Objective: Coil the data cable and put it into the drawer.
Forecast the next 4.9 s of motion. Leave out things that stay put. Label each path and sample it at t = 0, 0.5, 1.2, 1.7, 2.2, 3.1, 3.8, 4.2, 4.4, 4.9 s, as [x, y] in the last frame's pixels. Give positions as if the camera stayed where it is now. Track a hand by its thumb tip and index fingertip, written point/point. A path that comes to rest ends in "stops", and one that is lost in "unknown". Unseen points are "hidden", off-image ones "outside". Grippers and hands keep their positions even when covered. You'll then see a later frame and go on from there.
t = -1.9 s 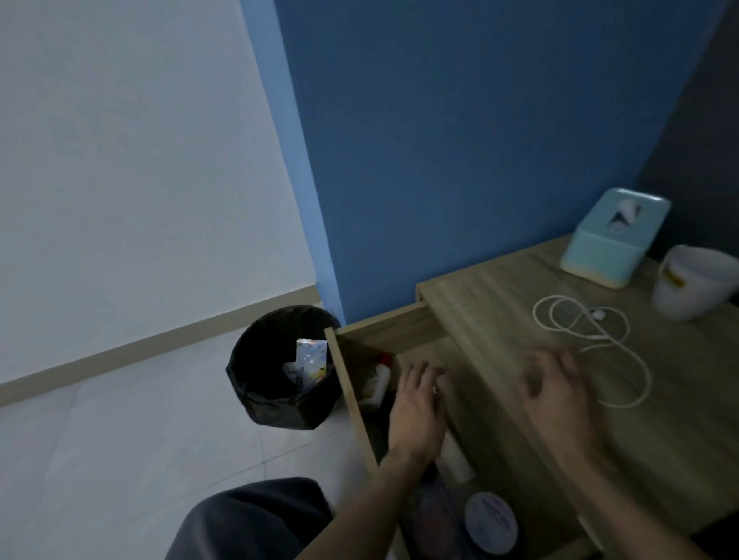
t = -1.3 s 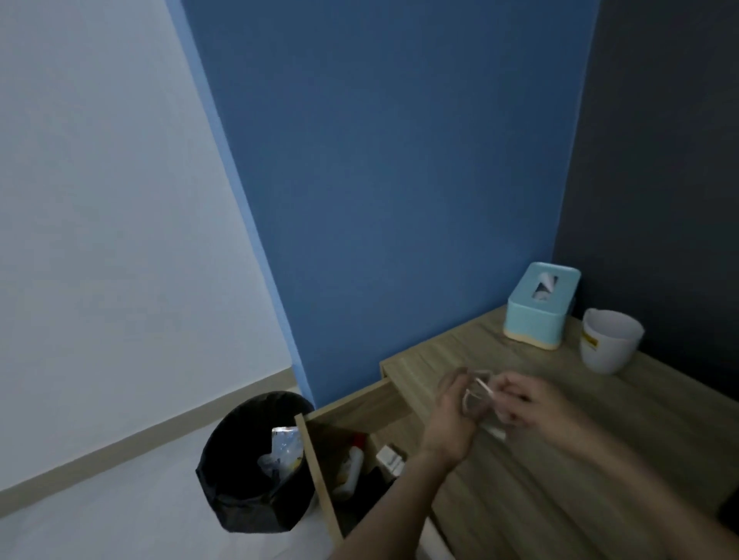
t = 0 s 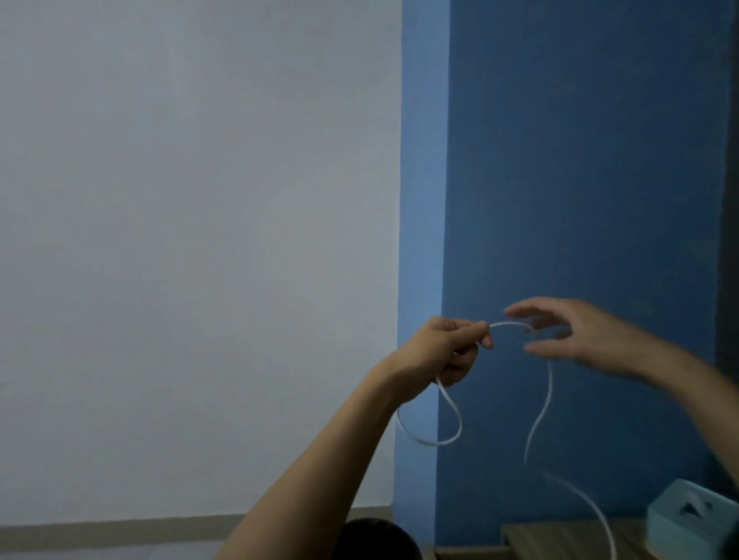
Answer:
white USB data cable: [514, 324] [539, 256] [521, 383] [579, 391] [555, 396] [495, 363] [497, 323] [497, 324] [498, 345] [491, 360]
left hand: [486, 324]/[489, 350] [460, 326]/[487, 343] [505, 333]/[533, 337] [531, 378]/[597, 328] [511, 363]/[573, 290] [497, 336]/[514, 254] [517, 314]/[547, 294] [508, 370]/[580, 288] [518, 329]/[550, 274] [512, 350]/[553, 332]
right hand: [519, 341]/[504, 331] [561, 245]/[546, 254] [491, 291]/[486, 308] [510, 298]/[502, 306] [503, 348]/[499, 350] [489, 382]/[498, 394] [492, 339]/[492, 340] [490, 359]/[503, 392] [475, 361]/[497, 406] [504, 384]/[532, 402]

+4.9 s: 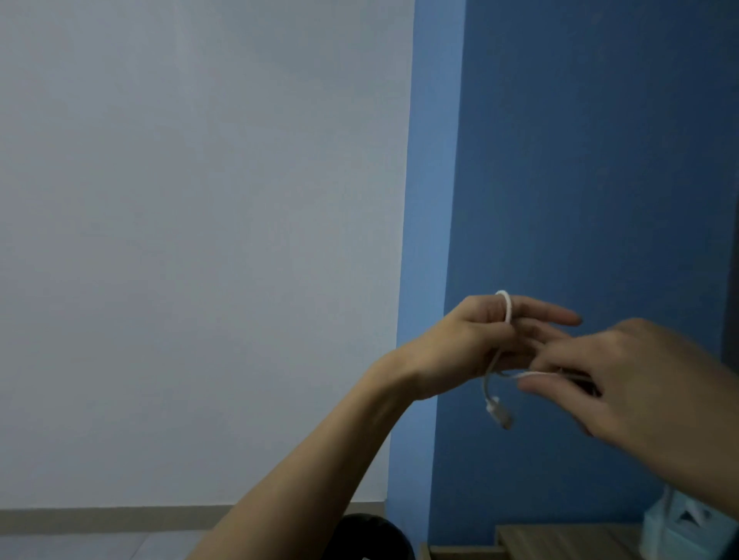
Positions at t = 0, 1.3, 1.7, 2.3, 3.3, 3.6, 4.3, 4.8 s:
white USB data cable: [497, 358] [523, 284] [532, 321] [563, 312] [527, 330] [555, 334] [492, 284] [509, 310]
left hand: [520, 348]/[565, 331] [538, 321]/[569, 244] [544, 347]/[589, 329] [580, 352]/[649, 323] [520, 383]/[589, 345] [574, 378]/[607, 367] [520, 323]/[547, 252] [517, 361]/[574, 279]
right hand: [511, 384]/[541, 404] [521, 352]/[541, 386] [569, 333]/[579, 351] [538, 308]/[561, 310] [564, 378]/[593, 390] [564, 295]/[571, 298] [540, 384]/[552, 417] [559, 391]/[588, 418]

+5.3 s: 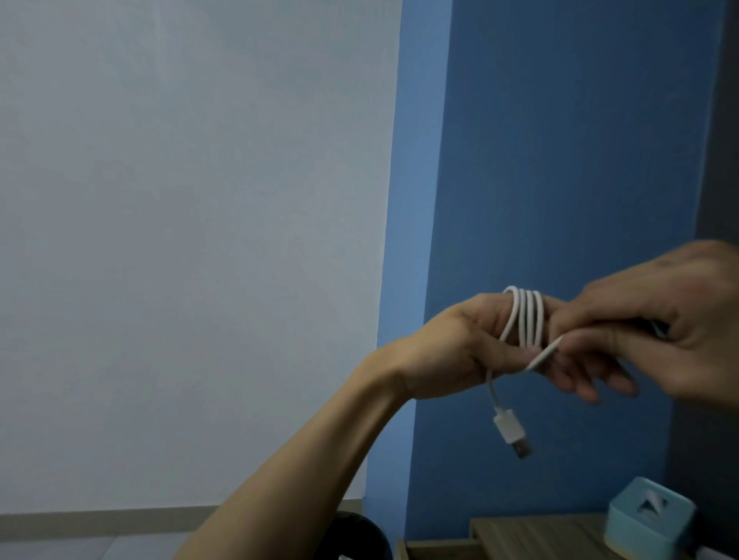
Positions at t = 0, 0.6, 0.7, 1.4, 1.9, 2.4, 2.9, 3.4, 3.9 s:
white USB data cable: [527, 323] [545, 339] [538, 340] [541, 359] [484, 290] [530, 339] [503, 302] [499, 319] [501, 320]
left hand: [537, 359]/[584, 353] [561, 375]/[614, 377] [565, 352]/[598, 389] [572, 400]/[611, 413] [500, 319]/[543, 263] [541, 368]/[585, 378] [532, 324]/[567, 282] [522, 341]/[554, 316] [530, 315]/[553, 328]
right hand: [554, 356]/[565, 389] [558, 268]/[559, 273] [565, 256]/[568, 275] [542, 292]/[531, 305] [512, 384]/[509, 414] [549, 310]/[548, 322] [515, 361]/[524, 397] [540, 364]/[538, 356] [607, 365]/[561, 358]

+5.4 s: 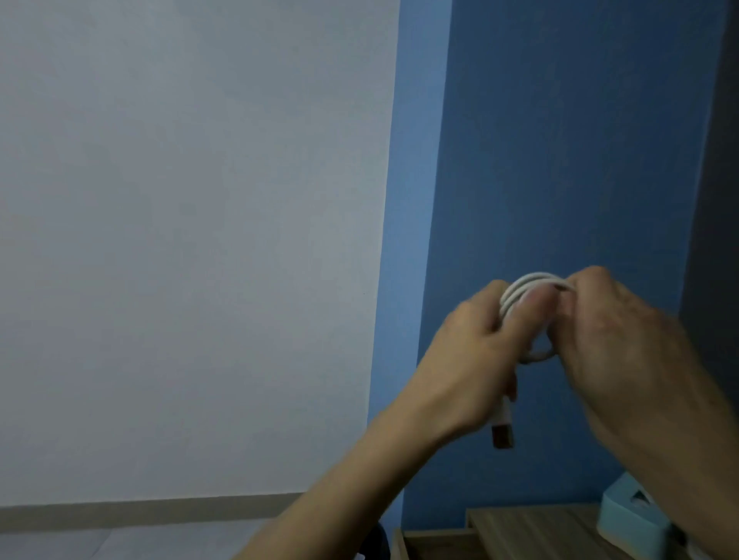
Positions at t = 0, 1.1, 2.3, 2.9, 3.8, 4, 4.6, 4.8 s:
white USB data cable: [533, 307] [540, 342] [547, 353] [514, 388] [518, 332] [529, 328] [529, 345] [522, 338]
left hand: [545, 287]/[533, 335] [513, 345]/[528, 333] [495, 367]/[474, 385] [511, 330]/[525, 342] [508, 304]/[515, 310] [510, 297]/[515, 301] [514, 318]/[525, 321] [509, 309]/[525, 319]
right hand: [539, 294]/[560, 327] [576, 293]/[572, 362] [578, 299]/[573, 366] [525, 321]/[539, 374] [644, 339]/[589, 352] [584, 383]/[587, 351] [501, 343]/[492, 342] [580, 386]/[509, 348]

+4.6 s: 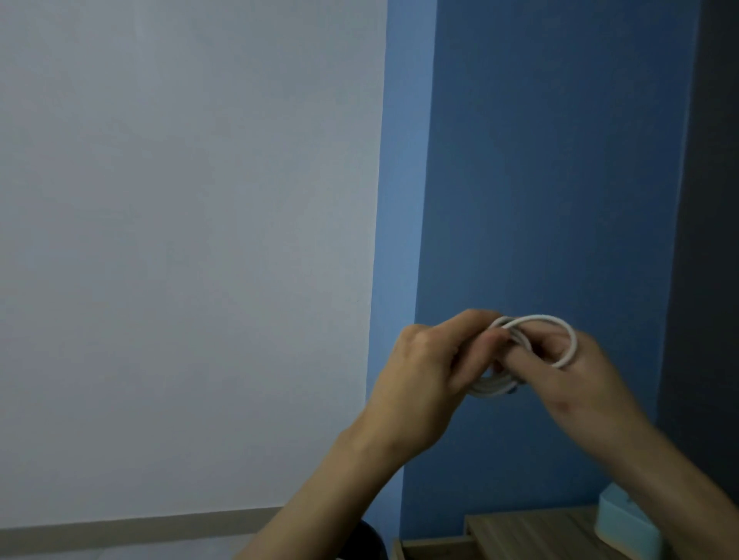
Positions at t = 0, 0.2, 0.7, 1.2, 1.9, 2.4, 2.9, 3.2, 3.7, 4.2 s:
white USB data cable: [514, 350] [506, 343] [449, 348] [471, 352] [486, 350] [486, 352] [485, 341] [464, 337] [483, 348] [499, 358]
left hand: [499, 324]/[511, 326] [493, 315]/[510, 324] [443, 326]/[456, 339] [469, 330]/[461, 350] [475, 326]/[468, 347] [481, 325]/[483, 348] [476, 314]/[482, 326] [453, 310]/[459, 323] [472, 321]/[478, 325] [494, 329]/[502, 335]
right hand: [486, 348]/[478, 347] [560, 390]/[495, 354] [642, 323]/[604, 333] [578, 363]/[545, 309] [497, 340]/[552, 328] [473, 340]/[545, 327] [535, 374]/[491, 342] [606, 364]/[553, 334] [522, 371]/[511, 353] [638, 306]/[546, 311]

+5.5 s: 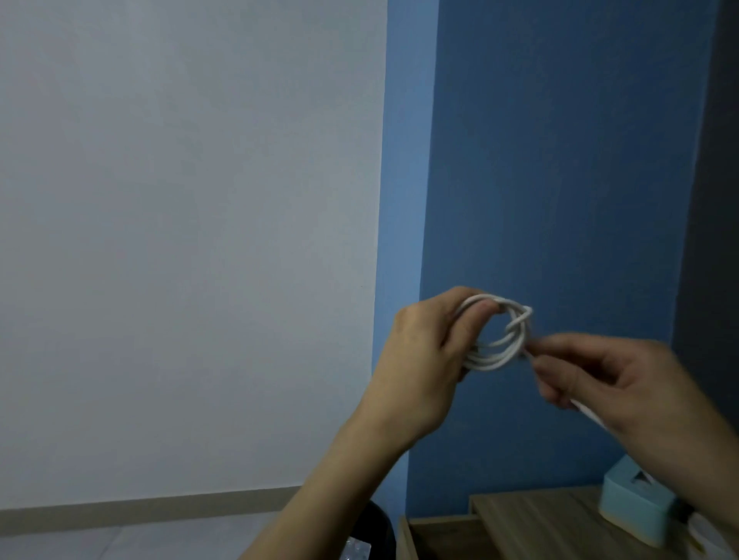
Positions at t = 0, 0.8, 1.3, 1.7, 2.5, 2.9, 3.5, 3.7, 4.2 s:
white USB data cable: [497, 331] [497, 345] [501, 353] [505, 358] [499, 353] [513, 347] [511, 352] [520, 351] [497, 368]
left hand: [487, 300]/[505, 315] [497, 315]/[503, 322] [505, 318]/[514, 328] [490, 317]/[506, 328] [482, 318]/[502, 331] [477, 340]/[495, 330] [505, 388]/[505, 356] [504, 377]/[483, 318] [497, 360]/[492, 357]
right hand: [593, 391]/[520, 341] [496, 365]/[507, 349] [514, 350]/[520, 352] [490, 405]/[482, 381] [524, 401]/[536, 383] [561, 352]/[520, 378] [546, 351]/[528, 384] [561, 356]/[528, 384] [525, 380]/[494, 382]

